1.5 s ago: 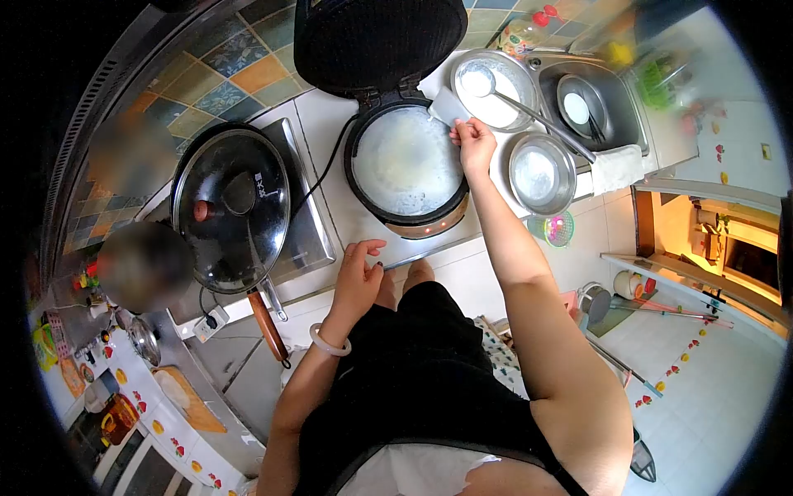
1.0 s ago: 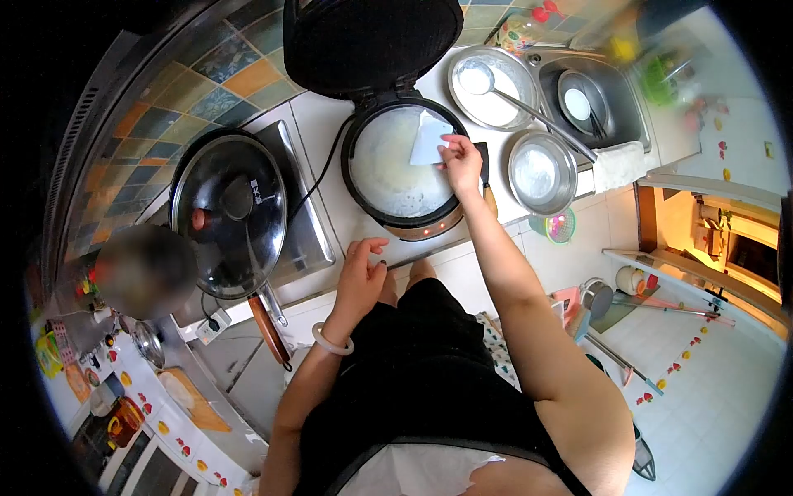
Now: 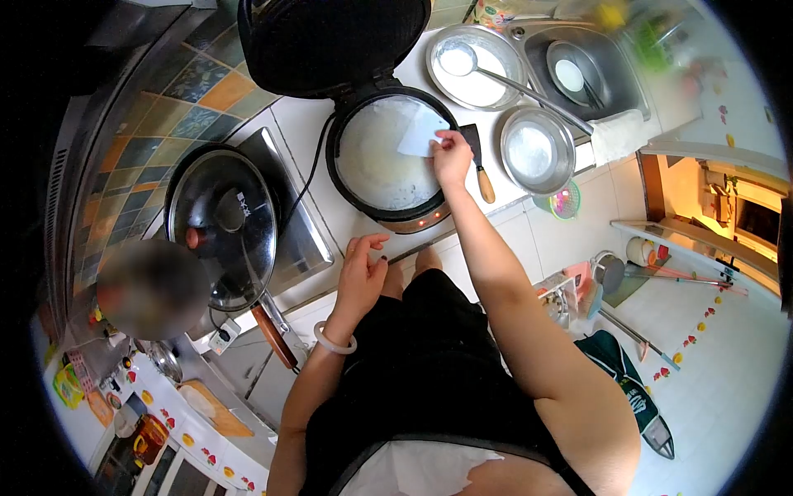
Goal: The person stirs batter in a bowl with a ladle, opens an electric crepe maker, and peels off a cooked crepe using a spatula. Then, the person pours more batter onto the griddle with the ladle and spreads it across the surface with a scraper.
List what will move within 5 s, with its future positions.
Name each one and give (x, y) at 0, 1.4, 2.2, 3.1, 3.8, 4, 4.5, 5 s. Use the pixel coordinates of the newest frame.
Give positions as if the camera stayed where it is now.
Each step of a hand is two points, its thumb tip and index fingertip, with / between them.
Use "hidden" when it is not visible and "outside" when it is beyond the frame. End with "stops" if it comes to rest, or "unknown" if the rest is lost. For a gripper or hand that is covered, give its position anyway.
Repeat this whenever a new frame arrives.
white plastic scraper: (423, 134) (420, 133) (435, 168) (408, 132) (432, 171) (457, 168) (483, 66) (460, 66)
left hand: (382, 261)/(385, 238) (386, 262)/(392, 239) (380, 252)/(387, 228) (374, 206)/(374, 171) (376, 206)/(376, 174) (379, 209)/(379, 178) (397, 207)/(382, 172) (416, 237)/(378, 208)
right hand: (432, 144)/(437, 136) (426, 142)/(432, 141) (439, 174)/(447, 175) (417, 138)/(424, 138) (441, 179)/(449, 181) (468, 179)/(481, 177) (495, 76)/(498, 68) (473, 77)/(482, 77)

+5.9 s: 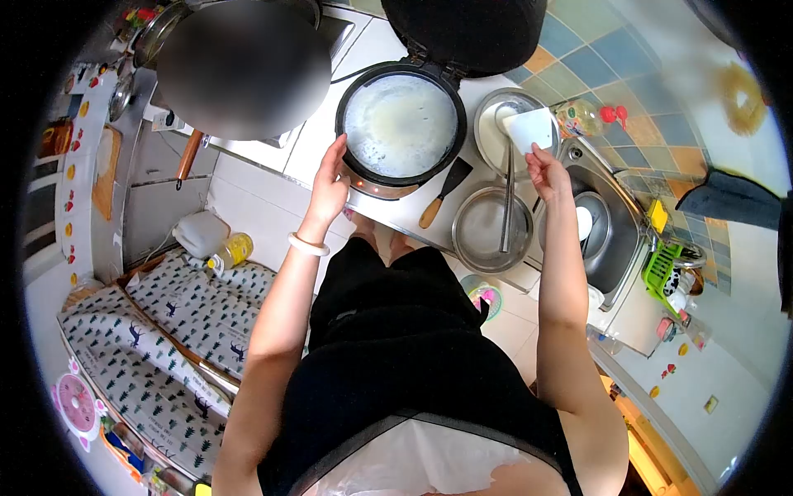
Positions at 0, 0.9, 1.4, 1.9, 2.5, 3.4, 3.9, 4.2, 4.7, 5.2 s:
white plastic scraper: (530, 130) (396, 156) (388, 150) (384, 147) (371, 141) (379, 145) (389, 146) (394, 152) (390, 147) (405, 140)
left hand: (348, 183)/(346, 136) (327, 183)/(323, 143) (330, 186)/(327, 147) (324, 178)/(322, 143) unknown
right hand: (535, 144)/(534, 147) (407, 134)/(395, 132) (390, 137)/(379, 135) (381, 137)/(370, 136) (370, 129)/(360, 128) (386, 132)/(384, 126) (402, 135)/(404, 129) (400, 142)/(402, 133) (399, 138)/(399, 130) (413, 135)/(418, 129)

